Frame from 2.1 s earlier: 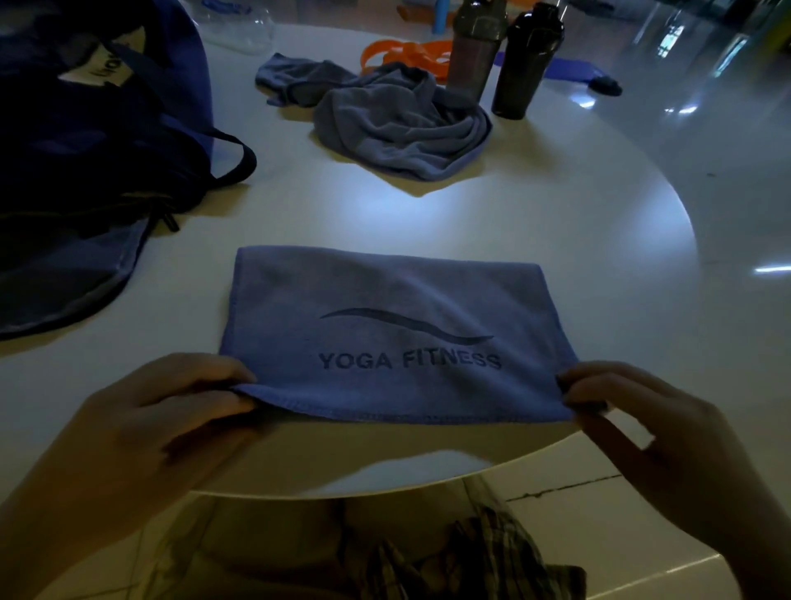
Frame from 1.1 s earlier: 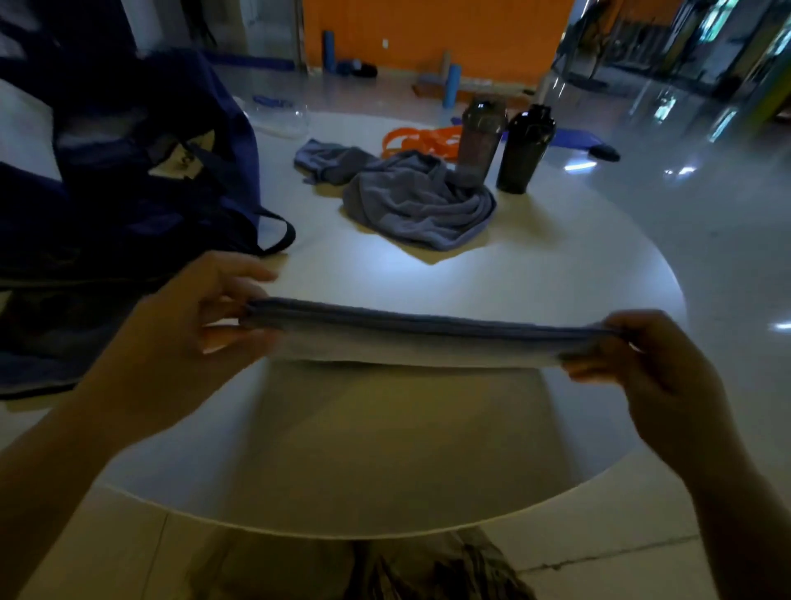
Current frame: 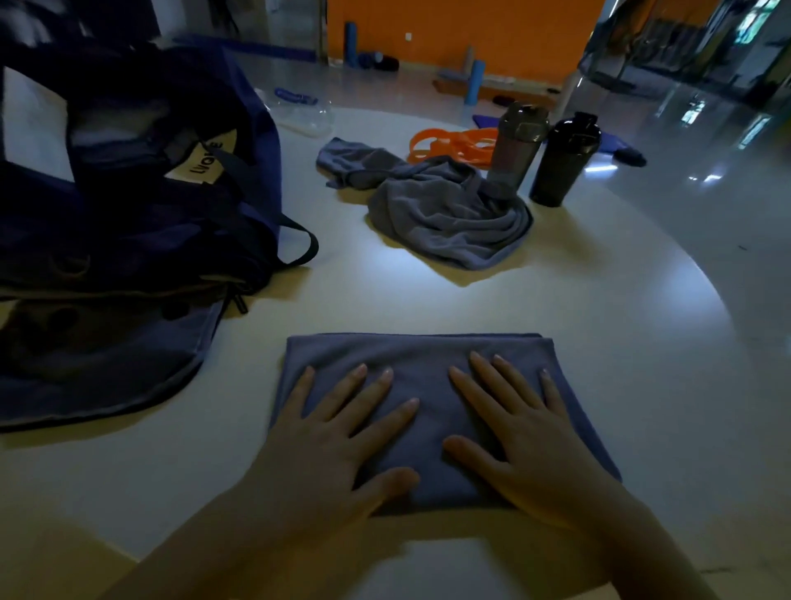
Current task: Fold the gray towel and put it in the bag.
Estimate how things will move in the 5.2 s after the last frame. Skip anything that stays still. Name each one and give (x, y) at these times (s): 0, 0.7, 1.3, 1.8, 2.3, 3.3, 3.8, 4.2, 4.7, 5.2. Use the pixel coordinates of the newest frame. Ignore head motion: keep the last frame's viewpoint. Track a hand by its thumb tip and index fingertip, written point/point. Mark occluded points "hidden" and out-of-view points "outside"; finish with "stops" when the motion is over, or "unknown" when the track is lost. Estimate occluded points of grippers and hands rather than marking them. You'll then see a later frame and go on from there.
gray Yoga Fitness towel: (433, 418) (414, 417) (422, 417) (479, 409) (510, 404) (412, 409) (412, 430) (446, 457) (433, 453) (435, 456)
left hand: (403, 458)/(401, 403) (323, 390)/(318, 320) (324, 440)/(329, 347) (488, 387)/(495, 298) (499, 339)/(505, 301) (352, 394)/(339, 380) (388, 413)/(378, 341) unknown
right hand: (462, 446)/(454, 363) (425, 409)/(420, 338) (424, 406)/(421, 337) (550, 367)/(525, 339) (545, 374)/(573, 318) (423, 337)/(426, 288) (475, 448)/(446, 365) (435, 363)/(432, 334) (416, 345)/(416, 344) (464, 453)/(494, 384)

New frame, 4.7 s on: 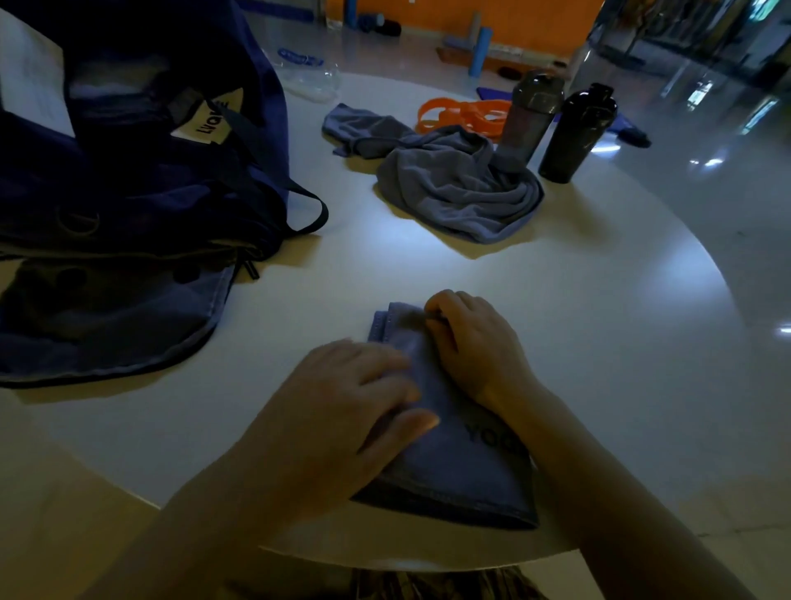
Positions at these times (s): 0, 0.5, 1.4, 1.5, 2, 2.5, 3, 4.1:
gray Yoga Fitness towel: (447, 421) (450, 423) (487, 417) (471, 417) (428, 364) (351, 350) (65, 215) (139, 269)
navy duffel bag: (130, 142) (130, 142) (130, 142) (130, 142) (130, 142) (130, 142) (130, 142) (152, 201)
left hand: (433, 401)/(423, 397) (474, 404)/(454, 329) (483, 454)/(444, 308) (462, 472)/(430, 306) (380, 378)/(329, 279) (360, 389)/(338, 257) (60, 159)/outside (158, 242)/(99, 170)
right hand: (430, 317)/(428, 316) (481, 421)/(507, 356) (517, 391)/(524, 330) (463, 403)/(493, 332) (445, 363)/(458, 256) (321, 337)/(351, 250) (167, 228)/(184, 114) (245, 220)/(248, 157)

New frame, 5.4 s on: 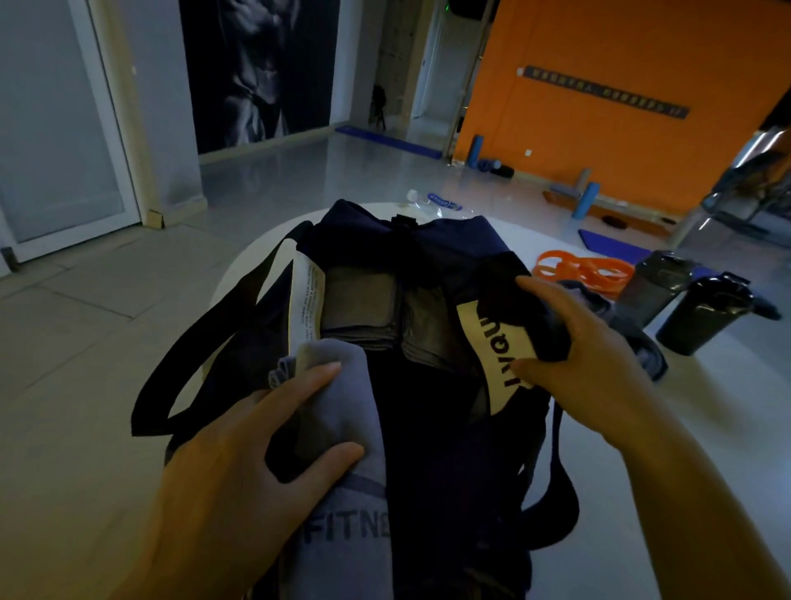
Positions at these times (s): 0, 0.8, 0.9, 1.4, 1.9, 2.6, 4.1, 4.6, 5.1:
gray Yoga Fitness towel: (340, 476) (320, 479) (326, 486) (337, 496) (416, 366) (433, 286) hidden hidden (491, 343)
navy duffel bag: (383, 390) (379, 401) (379, 403) (379, 403) (385, 397) (390, 391) hidden hidden (403, 414)
left hand: (365, 470)/(355, 357) (368, 463)/(360, 373) (369, 478)/(363, 377) (369, 489)/(361, 380) (447, 304)/(446, 267) (443, 315)/(442, 300) unknown
right hand: (514, 368)/(511, 277) (502, 413)/(482, 335) (502, 413)/(485, 337) (511, 388)/(498, 316) (555, 339)/(602, 264) (565, 349)/(593, 272) unknown

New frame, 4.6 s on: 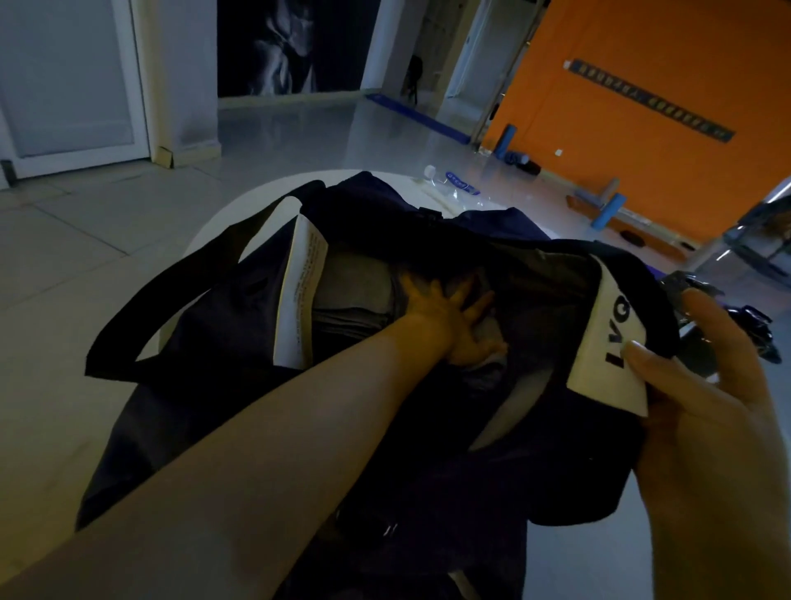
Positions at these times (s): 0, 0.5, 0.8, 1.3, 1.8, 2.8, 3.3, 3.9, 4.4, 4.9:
navy duffel bag: hidden (370, 405) (375, 415) (413, 383) (375, 361) (328, 315) (343, 342) (377, 362) (387, 370) (382, 374)

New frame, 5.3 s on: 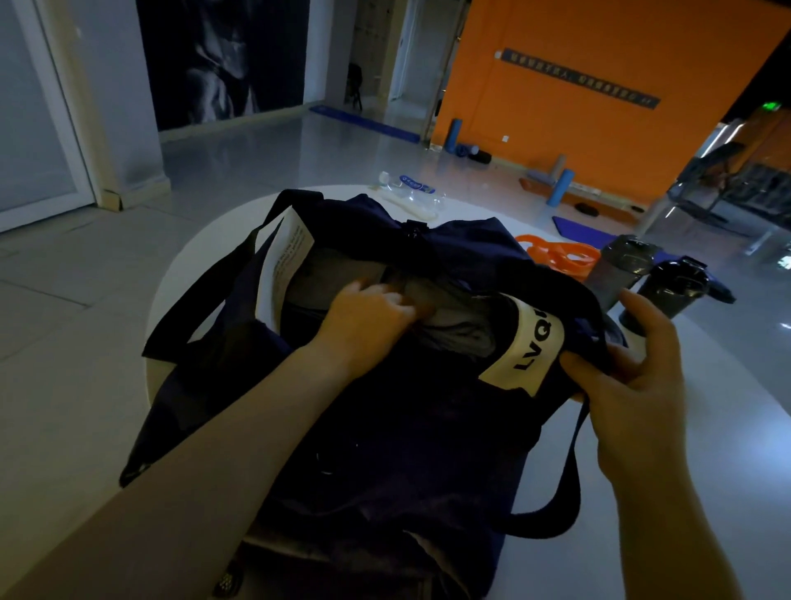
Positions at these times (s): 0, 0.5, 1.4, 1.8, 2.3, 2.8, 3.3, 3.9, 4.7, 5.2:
navy duffel bag: (365, 377) (353, 378) (325, 353) (285, 267) (294, 216) (307, 215) (314, 227) stops
large gray towel: (568, 327) (568, 327) (568, 327) (568, 327) (568, 327) (548, 327) (511, 423) (474, 488) (500, 494) (502, 506)
left hand: (415, 320)/(434, 298) (380, 334)/(376, 282) (342, 481)/(338, 395) (299, 336)/(302, 295) (303, 273)/(301, 241) (317, 275)/(314, 247) (509, 405)/(502, 370) (453, 493)/(452, 471) (440, 463)/(429, 437) (512, 423)/(508, 390)
right hand: (567, 358)/(618, 294) (507, 380)/(498, 325) (422, 397)/(441, 336) (365, 294)/(373, 257) (364, 245)/(371, 221) (516, 360)/(527, 350) (515, 503)/(507, 438) (571, 461)/(554, 448) (652, 565)/(654, 534) (632, 462)/(641, 434)

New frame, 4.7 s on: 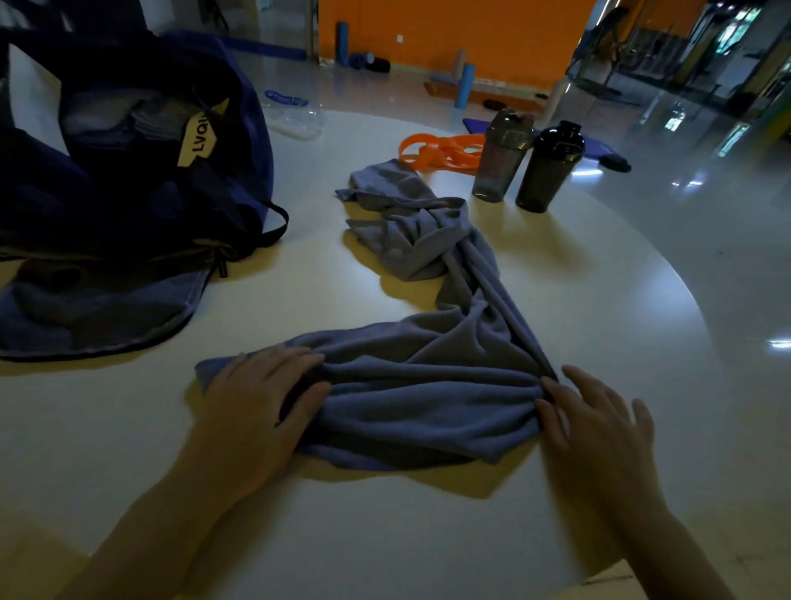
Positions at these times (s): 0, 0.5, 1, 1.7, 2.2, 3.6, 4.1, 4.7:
large gray towel: (414, 390) (424, 400) (454, 390) (465, 403) (460, 384) (479, 308) (469, 173) (442, 294)
small gray towel: (402, 220) (402, 220) (399, 216) (387, 197) stops
left hand: (323, 379)/(322, 358) (383, 319)/(385, 289) (449, 261)/(442, 240) (418, 332)/(416, 307) (499, 511)/(492, 505) (356, 240)/(368, 233) outside (242, 195)/(260, 184)
right hand: (542, 405)/(545, 380) (516, 325)/(523, 298) (571, 315)/(569, 317) (607, 349)/(606, 328) (564, 370)/(553, 368) (635, 234)/(619, 235) (722, 65)/(716, 71) (605, 207)/(613, 235)

